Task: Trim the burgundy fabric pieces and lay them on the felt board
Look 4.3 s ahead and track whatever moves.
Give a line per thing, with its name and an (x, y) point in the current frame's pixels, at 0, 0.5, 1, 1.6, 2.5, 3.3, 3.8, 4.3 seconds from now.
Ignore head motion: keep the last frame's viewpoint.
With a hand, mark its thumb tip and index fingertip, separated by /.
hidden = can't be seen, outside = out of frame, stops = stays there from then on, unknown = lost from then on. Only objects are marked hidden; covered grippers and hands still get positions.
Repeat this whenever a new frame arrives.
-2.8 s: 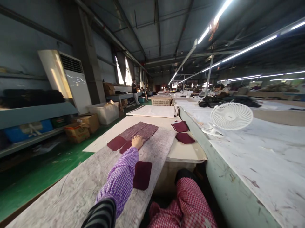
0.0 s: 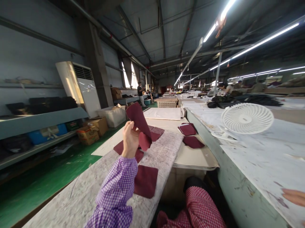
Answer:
stack of burgundy fabric pieces with mottled end: (140, 125) (267, 187) outside outside hidden hidden hidden hidden
left hand: (134, 123)/(133, 125) (237, 162)/(238, 166) (232, 156)/(238, 159) outside (299, 216)/(301, 220) outside outside outside

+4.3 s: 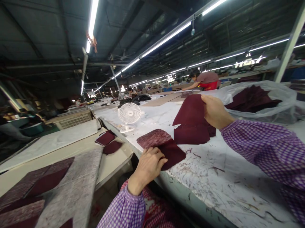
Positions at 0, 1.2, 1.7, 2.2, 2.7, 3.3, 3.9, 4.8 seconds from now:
burgundy fabric piece: (192, 112) (181, 172) (187, 168) (187, 168) (187, 169) (187, 168) stops
left hand: (167, 158)/(166, 159) (154, 155)/(155, 149) (178, 150)/(180, 147) (176, 151)/(181, 151) (177, 151)/(182, 151) (177, 150)/(182, 153) (177, 150)/(182, 152) (168, 156)/(170, 157)
right hand: (196, 94)/(196, 102) (188, 152)/(178, 148) (191, 154)/(181, 150) (189, 145)/(185, 148) (189, 147)/(187, 149) (186, 146)/(187, 149) (186, 146)/(181, 149) (188, 152)/(171, 154)

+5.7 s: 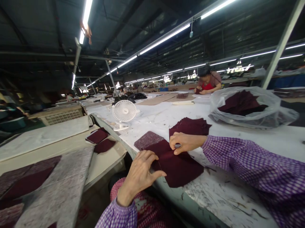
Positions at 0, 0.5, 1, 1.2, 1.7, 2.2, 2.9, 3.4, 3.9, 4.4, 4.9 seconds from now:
burgundy fabric piece: (179, 167) (188, 133) (192, 133) (194, 130) (195, 128) stops
burgundy fabric piece: hidden hidden hidden (161, 150) (151, 143) (132, 139) (183, 167) (182, 163) stops
left hand: (167, 174)/(159, 161) (160, 163)/(163, 166) (163, 163)/(163, 163) (156, 156)/(158, 160) (142, 146)/(142, 149) (129, 145)/(129, 149) (166, 154)/(167, 151) (173, 148)/(176, 149) (173, 148)/(176, 148) (174, 148)/(178, 149) (175, 148)/(179, 150)
right hand: (175, 153)/(177, 151) (189, 131)/(188, 127) (193, 130)/(190, 124) (195, 125)/(193, 120) (165, 149)/(166, 149) (165, 147)/(162, 146) (183, 152)/(173, 144) (185, 143)/(181, 143) (181, 143)/(179, 144) (180, 143)/(182, 146) (185, 138)/(181, 141)

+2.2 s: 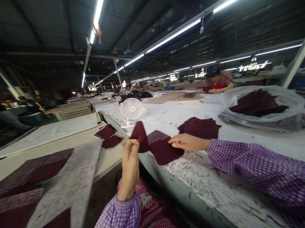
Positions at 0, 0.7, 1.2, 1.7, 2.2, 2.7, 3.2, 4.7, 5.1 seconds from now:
burgundy fabric piece: (140, 136) (191, 166) (190, 163) (190, 164) (190, 164) (191, 163) (192, 164) (189, 164) (188, 163)
left hand: (137, 142)/(137, 146) (174, 152)/(175, 149) (180, 147)/(183, 148) (180, 147)/(183, 148) (181, 147)/(185, 149) (182, 147)/(186, 150) (182, 147)/(186, 148) (167, 154)/(170, 156) (167, 153)/(170, 156)
right hand: (172, 146)/(169, 145) (191, 151)/(180, 143) (193, 142)/(188, 142) (189, 142)/(186, 144) (187, 142)/(188, 145) (192, 138)/(188, 141) (190, 142)/(183, 143) (194, 147)/(176, 150) unknown

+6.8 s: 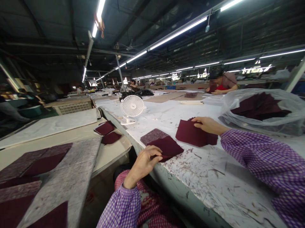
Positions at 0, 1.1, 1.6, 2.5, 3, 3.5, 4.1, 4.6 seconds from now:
burgundy fabric piece: (192, 133) (206, 129) stops
burgundy fabric piece: hidden (163, 140) (129, 134) (178, 151) (182, 164) (185, 161) stops
left hand: (162, 156)/(162, 157) (158, 140)/(159, 142) (126, 132)/(127, 134) (174, 161)/(172, 153) (174, 144)/(175, 142) (175, 147)/(177, 147) (174, 146)/(178, 147) (176, 146)/(179, 150)
right hand: (193, 125)/(191, 125) (169, 152)/(165, 145) (169, 151)/(166, 146) (178, 145)/(171, 137) (180, 148)/(174, 142) (184, 141)/(181, 142) (182, 142)/(182, 144) (188, 139)/(182, 141)

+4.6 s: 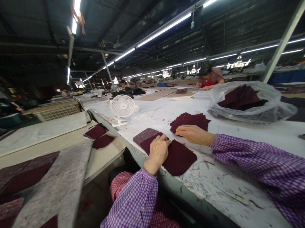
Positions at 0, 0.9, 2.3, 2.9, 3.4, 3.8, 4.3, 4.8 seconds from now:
burgundy fabric piece: (179, 158) (176, 158) (190, 128) (193, 124) stops
burgundy fabric piece: hidden hidden (157, 142) (157, 140) (155, 140) (105, 139) (152, 137) (171, 160)
left hand: (169, 143)/(172, 146) (157, 149)/(159, 151) (147, 149)/(149, 150) (149, 139)/(150, 143) (149, 139)/(149, 146) (100, 143)/(103, 143) (145, 142)/(146, 148) (163, 145)/(162, 145)
right hand: (179, 135)/(175, 137) (178, 144)/(162, 147) (177, 129)/(173, 128) (162, 132)/(160, 133) (159, 141)/(159, 140) (161, 144)/(157, 141) (157, 131)/(153, 150) (169, 147)/(172, 142)

